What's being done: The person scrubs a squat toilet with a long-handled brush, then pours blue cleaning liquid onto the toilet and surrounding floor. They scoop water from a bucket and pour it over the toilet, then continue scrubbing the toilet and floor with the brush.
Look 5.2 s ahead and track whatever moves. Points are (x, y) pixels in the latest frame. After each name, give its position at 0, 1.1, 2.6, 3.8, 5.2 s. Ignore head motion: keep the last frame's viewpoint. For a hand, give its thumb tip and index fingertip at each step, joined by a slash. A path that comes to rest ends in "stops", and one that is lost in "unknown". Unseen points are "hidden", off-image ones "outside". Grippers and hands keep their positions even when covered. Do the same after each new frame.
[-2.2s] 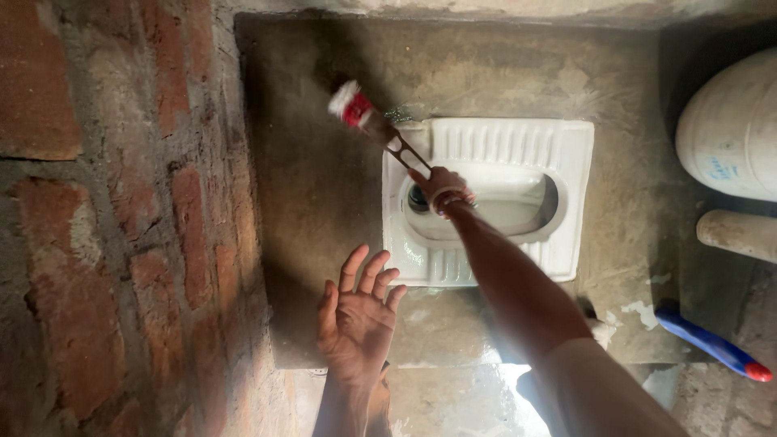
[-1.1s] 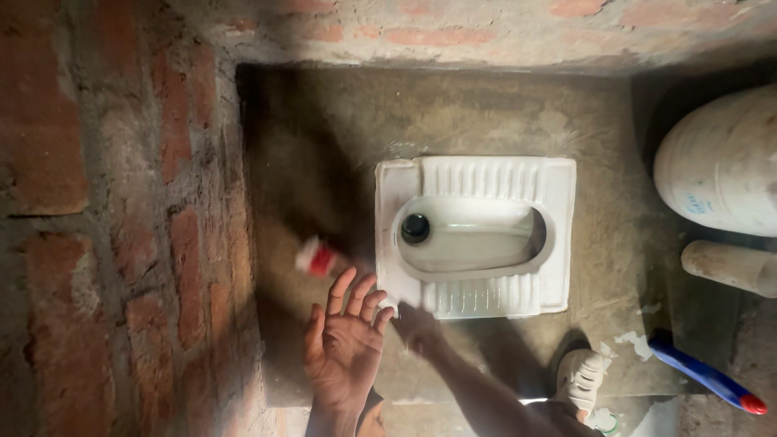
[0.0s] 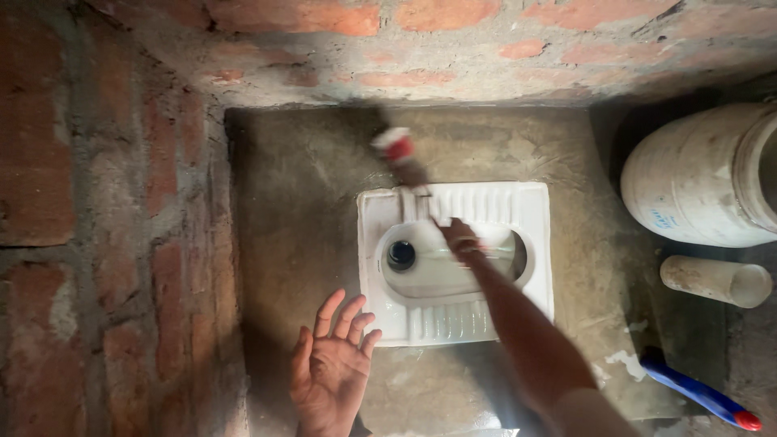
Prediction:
long-handled red and white toilet brush: (420, 194) (396, 215) (424, 200) (531, 203) (583, 237)
left hand: (301, 331)/(342, 291) (291, 326)/(333, 284) (301, 320)/(334, 276) (283, 323)/(321, 277) (299, 306)/(334, 269)
right hand: (443, 227)/(429, 215) (411, 239)/(427, 243) (449, 236)/(447, 223) (534, 238)/(529, 216) (568, 246)/(574, 225)

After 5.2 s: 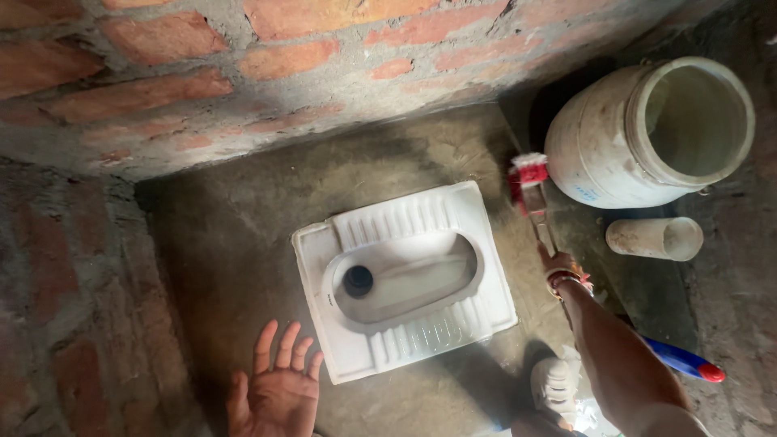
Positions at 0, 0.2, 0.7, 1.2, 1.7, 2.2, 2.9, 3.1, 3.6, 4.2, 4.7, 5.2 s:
long-handled red and white toilet brush: (538, 218) (467, 244) (448, 302) (501, 289) (563, 292) (642, 223) (640, 241) stops
blue toilet cleaner bottle: (674, 357) (674, 357) (674, 357) (674, 357) (647, 358) (637, 356) (607, 329) (603, 339) (583, 395) outside outside hidden
red bottle cap: (711, 373) (711, 373) (711, 373) (711, 373) (692, 379) (676, 384) (683, 374) (684, 381) outside hidden hidden hidden
left hand: (234, 375)/(274, 324) (245, 370)/(284, 319) (442, 380)/(431, 360) (522, 344)/(508, 328) (618, 293)/(602, 305) (692, 231)/(666, 202) (599, 352)/(611, 320) (568, 362)/(580, 327) (606, 406)/(598, 359) outside/(599, 422) outside unknown
right hand: (525, 231)/(524, 210) (479, 269)/(487, 258) (446, 314)/(439, 323) (541, 326)/(563, 317) (617, 377)/(633, 344) (631, 382)/(633, 376) (575, 350)/(572, 326) (560, 352)/(559, 329) (500, 385)/(503, 346) (483, 433)/(486, 378) outside unknown

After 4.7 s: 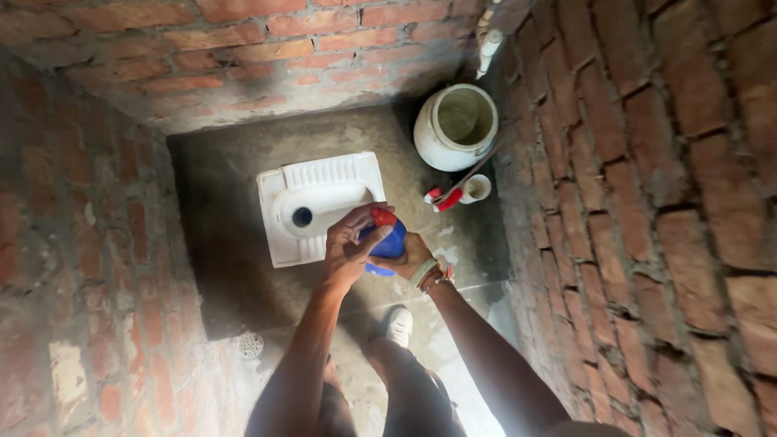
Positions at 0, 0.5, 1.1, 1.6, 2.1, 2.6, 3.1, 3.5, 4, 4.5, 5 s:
blue toilet cleaner bottle: (386, 242) (382, 282) (349, 334) (378, 349) (383, 305) (387, 222) (368, 201) (368, 191) (351, 175) (342, 161) (338, 155)
red bottle cap: (384, 217) (346, 289) (275, 399) outside (317, 282) (311, 270) (304, 211) (290, 202) (260, 193) (252, 189) (253, 191)
left hand: (388, 232)/(384, 208) (377, 270)/(365, 226) (342, 336)/(336, 280) (375, 375)/(375, 306) (346, 243)/(337, 251) (301, 243)/(321, 255) (296, 206)/(310, 208) (285, 204)/(296, 198) (255, 204)/(260, 196) (248, 202)/(249, 193) (249, 203)/(252, 195)
right hand: (372, 264)/(379, 245) (362, 300)/(378, 283) (327, 357)/(339, 326) (353, 375)/(365, 321) (380, 329)/(397, 286) (382, 237)/(393, 208) (364, 212)/(372, 194) (365, 199)/(374, 184) (348, 184)/(360, 168) (342, 168)/(351, 150) (339, 162)/(348, 146)

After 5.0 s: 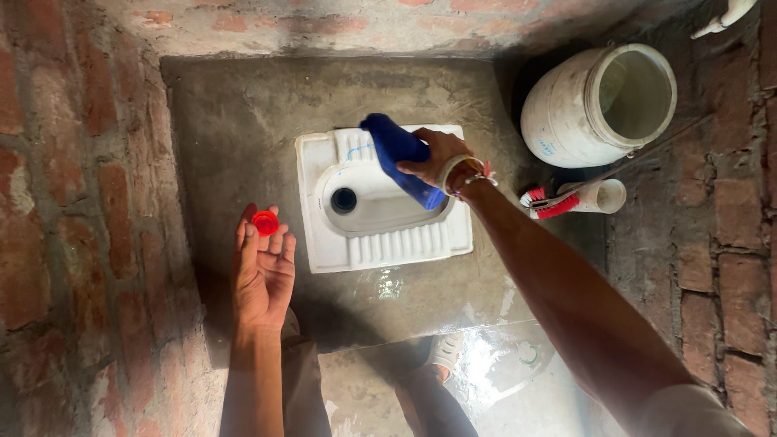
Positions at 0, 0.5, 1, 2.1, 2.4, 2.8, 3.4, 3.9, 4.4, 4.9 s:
blue toilet cleaner bottle: (401, 158) (462, 155) (524, 179) (448, 273) (403, 272) (366, 228) (332, 216) (285, 168) (293, 84) (450, 91)
red bottle cap: (265, 223) (267, 224) (273, 226) (286, 248) (281, 255) (263, 264) (240, 260) (224, 256) (222, 246) (239, 232)
left hand: (247, 230)/(252, 210) (251, 230)/(255, 210) (256, 232)/(257, 211) (272, 258)/(271, 232) (266, 268)/(265, 239) (247, 279)/(247, 251) (221, 277)/(225, 248) (206, 273)/(211, 245) (203, 259)/(207, 235) (221, 243)/(226, 221)
right hand: (399, 168)/(411, 142) (455, 163)/(468, 138) (516, 182)/(535, 167) (444, 281)/(452, 260) (401, 281)/(409, 261) (368, 239)/(372, 218) (334, 226)/(342, 206) (289, 182)/(300, 156) (291, 96)/(308, 71) (443, 98)/(466, 77)

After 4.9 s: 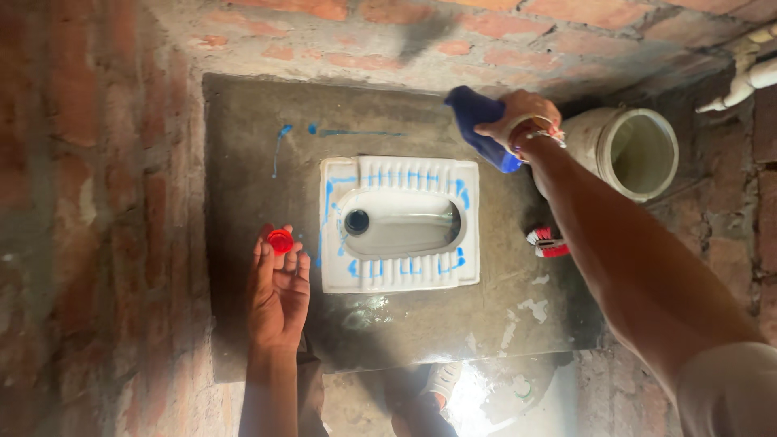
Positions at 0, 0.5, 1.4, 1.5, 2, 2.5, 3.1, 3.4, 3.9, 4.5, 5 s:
blue toilet cleaner bottle: (482, 126) (503, 134) (563, 238) (561, 261) (602, 245) (586, 325) (482, 376) (449, 393) (551, 386) (324, 334) (315, 331)
red bottle cap: (280, 240) (300, 224) (330, 235) (338, 243) (359, 329) (368, 365) (359, 398) (354, 429) outside outside outside
left hand: (264, 250)/(268, 228) (284, 231)/(285, 213) (317, 240)/(316, 223) (326, 249)/(325, 230) (344, 346)/(342, 314) (352, 382)/(352, 350) (346, 414)/(347, 374) outside/(339, 400) outside outside outside
right hand: (475, 131)/(497, 114) (499, 140)/(520, 119) (555, 239)/(584, 224) (552, 263)/(568, 241) (597, 251)/(627, 235) (578, 324)/(605, 303) (479, 385)/(490, 362) (450, 406)/(463, 382) (547, 392)/(567, 364) (328, 355)/(341, 315) (321, 352)/(330, 316)

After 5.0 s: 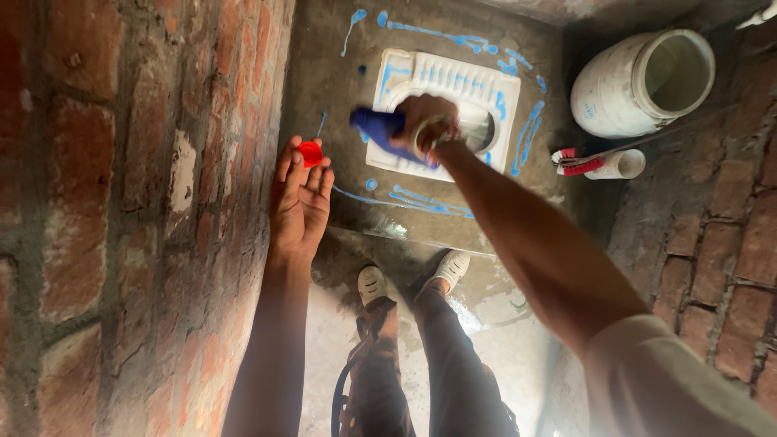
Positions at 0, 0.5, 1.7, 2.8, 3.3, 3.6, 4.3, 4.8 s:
blue toilet cleaner bottle: (388, 131) (411, 188) (538, 211) (599, 243) (598, 244) (602, 244) (601, 253) (587, 268)
red bottle cap: (308, 153) (319, 152) (700, 29) outside outside outside outside outside
left hand: (294, 156)/(296, 137) (300, 151)/(309, 131) outside/(728, 30) outside/(753, 85) outside outside outside outside
right hand: (391, 146)/(401, 126) (417, 184)/(419, 183) (570, 230)/(531, 182) (635, 264)/(596, 201) (638, 268)/(600, 202) (637, 268)/(599, 206) (633, 273)/(598, 215) (617, 286)/(588, 232)

